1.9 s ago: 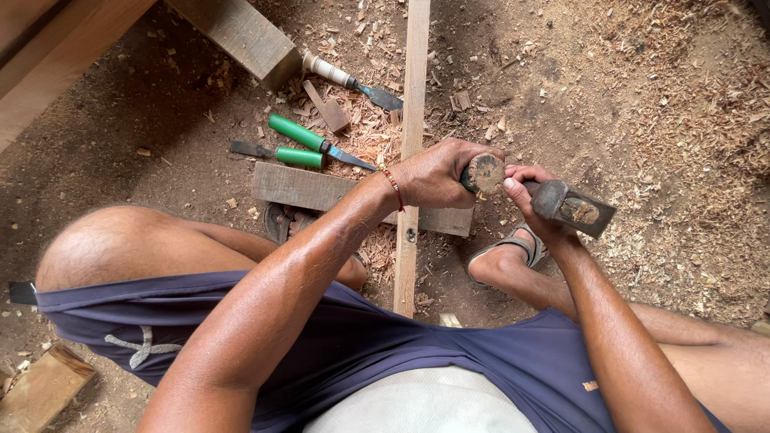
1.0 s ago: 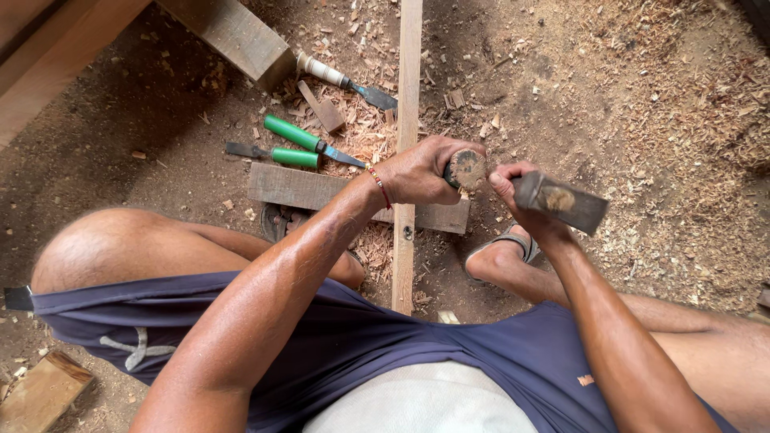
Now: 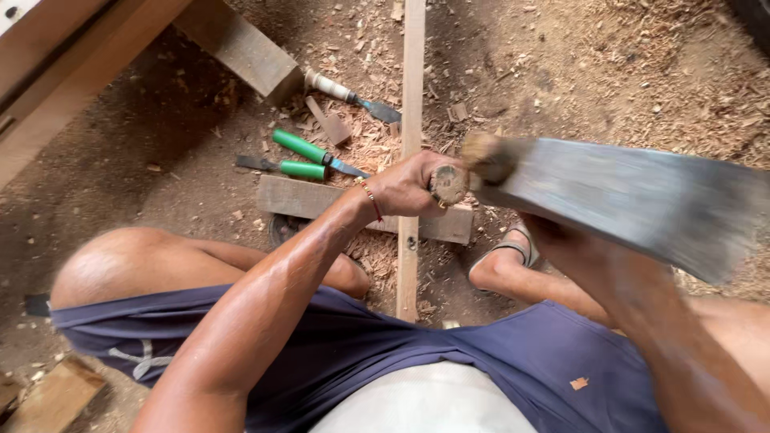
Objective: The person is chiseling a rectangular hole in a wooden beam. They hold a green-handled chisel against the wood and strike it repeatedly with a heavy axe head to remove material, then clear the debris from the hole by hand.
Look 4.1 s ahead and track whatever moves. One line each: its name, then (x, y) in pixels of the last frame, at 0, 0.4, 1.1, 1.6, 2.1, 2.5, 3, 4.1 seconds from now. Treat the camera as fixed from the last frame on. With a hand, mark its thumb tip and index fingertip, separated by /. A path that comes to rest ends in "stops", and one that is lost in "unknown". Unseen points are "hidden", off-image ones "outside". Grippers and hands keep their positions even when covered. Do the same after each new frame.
chisel with a worn round wooden butt: (446, 184) (443, 185) hidden hidden (478, 168) (471, 181) (469, 181) (463, 178)
steel axe head (adze) with wooden handle: (584, 196) (569, 195) (501, 195) (501, 196) (552, 234) (555, 221) (553, 221) (554, 213)
left hand: (442, 213)/(463, 196) (441, 208)/(449, 196) (445, 200)/(458, 184) (443, 200)/(461, 179) (461, 193)/(497, 164) (458, 205)/(497, 171) (461, 208)/(499, 169) (460, 207)/(477, 188)
right hand: (526, 192)/(546, 185) (519, 195)/(541, 188) (476, 207)/(497, 200) (481, 208)/(503, 200) (479, 224)/(495, 223) (486, 212)/(500, 210) stops

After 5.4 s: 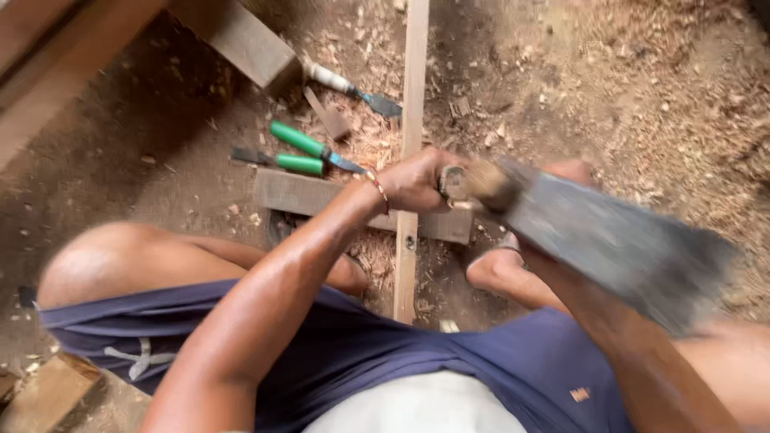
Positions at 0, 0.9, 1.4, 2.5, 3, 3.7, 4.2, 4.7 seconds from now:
chisel with a worn round wooden butt: (452, 183) (473, 170) (468, 174) hidden (474, 177) (454, 181) (464, 161) (475, 137)
steel axe head (adze) with wooden handle: (584, 235) (631, 195) (613, 193) (515, 211) (626, 221) (570, 225) (507, 192) (645, 217)
left hand: (473, 212)/(485, 190) (468, 200)/(490, 177) (461, 202)/(488, 180) (453, 199)/(485, 192) (471, 207)/(497, 186) (462, 208)/(484, 185) (454, 198)/(477, 171) (474, 172)/(489, 153)
right hand: (503, 211)/(537, 182) (533, 204)/(564, 177) (519, 208)/(546, 195) (476, 211)/(503, 176) (521, 206)/(553, 171) (488, 213)/(503, 180) (503, 205)/(507, 174) (534, 190)/(577, 157)

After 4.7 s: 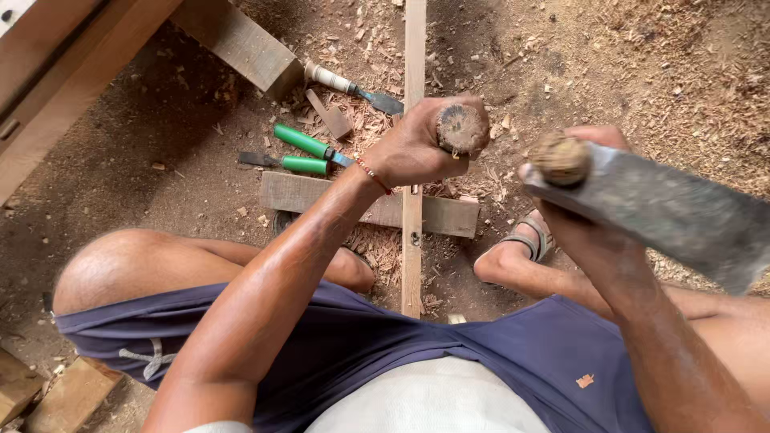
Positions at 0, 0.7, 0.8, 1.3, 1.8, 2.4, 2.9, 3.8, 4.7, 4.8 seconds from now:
chisel with a worn round wooden butt: (460, 130) (460, 161) (461, 166) (461, 170) (461, 162) (462, 165) (459, 174) (454, 186) (463, 172) (460, 173)
steel axe head (adze) with wooden handle: (632, 202) (609, 175) (605, 175) (593, 177) (584, 172) (593, 172) (507, 189) (560, 193) (598, 153) (596, 149)
left hand: (461, 165)/(475, 145) (457, 193)/(485, 145) (457, 197)/(482, 167) (461, 200)/(479, 178) (461, 191)/(491, 157) (465, 190)/(471, 172) (461, 205)/(486, 157) (459, 203)/(459, 196) (461, 198)/(486, 170) (461, 197)/(477, 178)
right hand: (519, 181)/(561, 145) (513, 194)/(539, 179) (510, 196)/(533, 182) (505, 199)/(521, 175) (501, 200)/(517, 178) (502, 186)/(513, 166) (487, 196)/(490, 174) (491, 180)/(517, 153) (507, 180)/(531, 170) (506, 180)/(531, 164)

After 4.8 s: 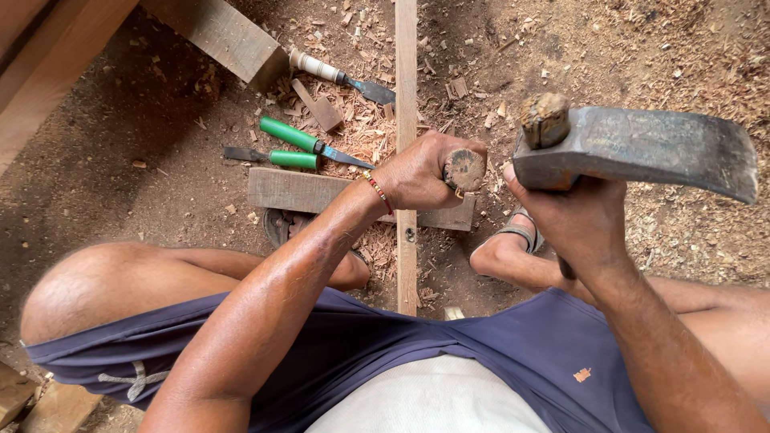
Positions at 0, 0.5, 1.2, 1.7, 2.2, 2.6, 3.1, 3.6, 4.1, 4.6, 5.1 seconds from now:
chisel with a worn round wooden butt: (462, 171) (452, 168) (452, 193) (464, 167) (457, 170) (441, 176) (433, 151) (421, 116) (402, 167) (400, 172) (399, 184)
steel axe head (adze) with wooden handle: (604, 148) (589, 219) (568, 167) (622, 155) (610, 162) (551, 195) (501, 194) (548, 188) (559, 182) stops
left hand: (464, 195)/(480, 176) (466, 196)/(482, 170) (444, 209)/(483, 181) (465, 196)/(492, 153) (458, 198)/(489, 163) (458, 197)/(460, 180) (458, 197)/(472, 173) (461, 140)/(444, 119) (430, 186)/(422, 161) (421, 182)/(421, 174) (421, 191)/(419, 187)
right hand: (511, 179)/(536, 162) (490, 175)/(499, 148) (504, 186)/(518, 164) (524, 182)/(542, 187) (511, 184)/(533, 164) (482, 183)/(489, 165) (473, 194)/(489, 175) (485, 180)/(494, 171) (494, 174)/(500, 169) stops

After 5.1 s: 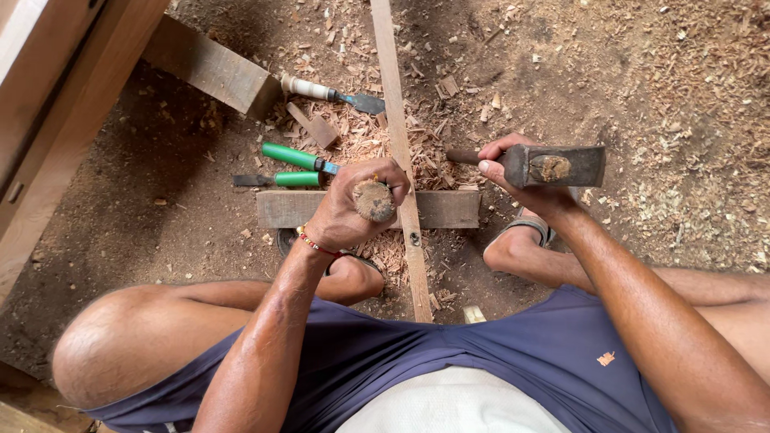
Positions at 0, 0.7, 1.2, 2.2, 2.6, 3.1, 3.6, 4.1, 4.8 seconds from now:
steel axe head (adze) with wooden handle: (549, 166) (549, 168) (544, 167) (544, 170) (543, 171) (550, 193) (493, 189) (473, 216) (492, 208)
left hand: (399, 202)/(394, 201) (406, 212)/(400, 207) (401, 219)/(395, 208) (401, 214)/(397, 204) (398, 211)/(396, 202) (411, 208)/(404, 202) (416, 217)/(419, 182) (423, 223)/(426, 186) (429, 207)/(430, 181)
right hand: (481, 169)/(485, 162) (479, 170)/(484, 162) (478, 170)/(483, 163) (477, 173)/(482, 167) (476, 177)/(480, 167) (470, 175)/(481, 158) (462, 224)/(454, 189) (439, 219)/(445, 192) (461, 201)/(469, 211)

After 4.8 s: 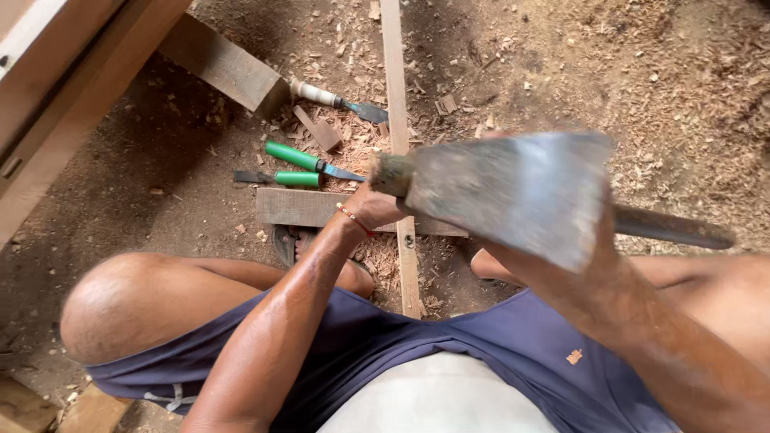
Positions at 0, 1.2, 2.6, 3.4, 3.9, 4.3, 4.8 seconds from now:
chisel with a worn round wooden butt: hidden hidden (384, 161) (409, 183) hidden hidden hidden
steel axe head (adze) with wooden handle: (505, 195) (522, 157) (544, 181) (549, 156) (455, 166) (439, 188) (454, 177)
left hand: (442, 201)/(442, 179) (432, 196)/(439, 169) (411, 183)/(406, 164) (429, 203)/(427, 177) (442, 204)/(439, 184) (438, 205)/(434, 179) (431, 200)/(435, 182)
right hand: (478, 187)/(484, 197) (466, 175)/(475, 184) (482, 174)/(486, 175) (483, 182)/(479, 172) (461, 192)/(465, 190) (468, 195)/(472, 183) (476, 193)/(487, 196)

